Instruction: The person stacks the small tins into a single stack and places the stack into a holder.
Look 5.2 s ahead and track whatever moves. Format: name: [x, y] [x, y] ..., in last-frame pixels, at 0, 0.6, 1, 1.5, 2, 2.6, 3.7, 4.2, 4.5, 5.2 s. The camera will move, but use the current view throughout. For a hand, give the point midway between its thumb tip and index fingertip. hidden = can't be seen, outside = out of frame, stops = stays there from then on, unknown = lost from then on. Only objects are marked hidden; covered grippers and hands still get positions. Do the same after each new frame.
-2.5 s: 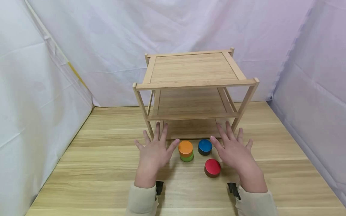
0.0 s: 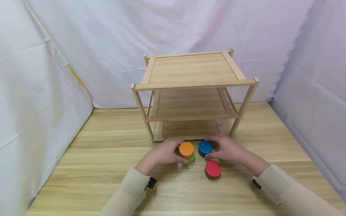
blue round tin: [205, 148] [207, 148] [207, 145] [200, 136] [194, 137] [191, 139] [186, 143] stops
right hand: [206, 150] [208, 150] [207, 147] [200, 138] [195, 140] [192, 142] [187, 146] [188, 145] [191, 144] [201, 149]

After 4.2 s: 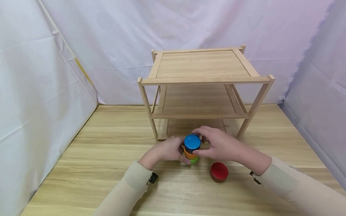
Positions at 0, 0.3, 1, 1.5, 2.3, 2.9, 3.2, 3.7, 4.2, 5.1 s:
red round tin: [219, 172] [219, 172] [219, 172] [219, 172] [219, 172] [219, 172] [219, 171] [219, 156] [218, 133] [199, 130]
right hand: [194, 145] [197, 144] [207, 150] [213, 161] [217, 175] [217, 176] [218, 175] [218, 159] [217, 137] [197, 131]

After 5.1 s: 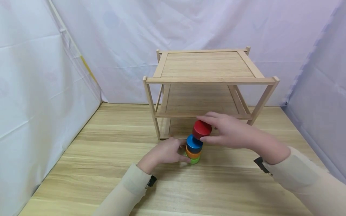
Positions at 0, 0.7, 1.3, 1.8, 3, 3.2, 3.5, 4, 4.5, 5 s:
red round tin: [202, 130] [195, 136] stops
right hand: [200, 131] [194, 137] [193, 137] [199, 140] [202, 163] [202, 162] [200, 162] [196, 160] stops

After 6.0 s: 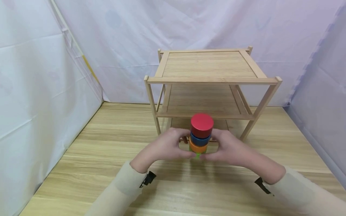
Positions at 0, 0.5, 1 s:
blue round tin: [200, 140] [201, 135] [203, 122]
red round tin: [202, 125] [204, 118] [206, 102]
orange round tin: [198, 148] [199, 144] [201, 134]
green round tin: [198, 155] [199, 151] [199, 142]
left hand: [196, 149] [196, 146] [197, 136]
right hand: [200, 150] [200, 145] [201, 136]

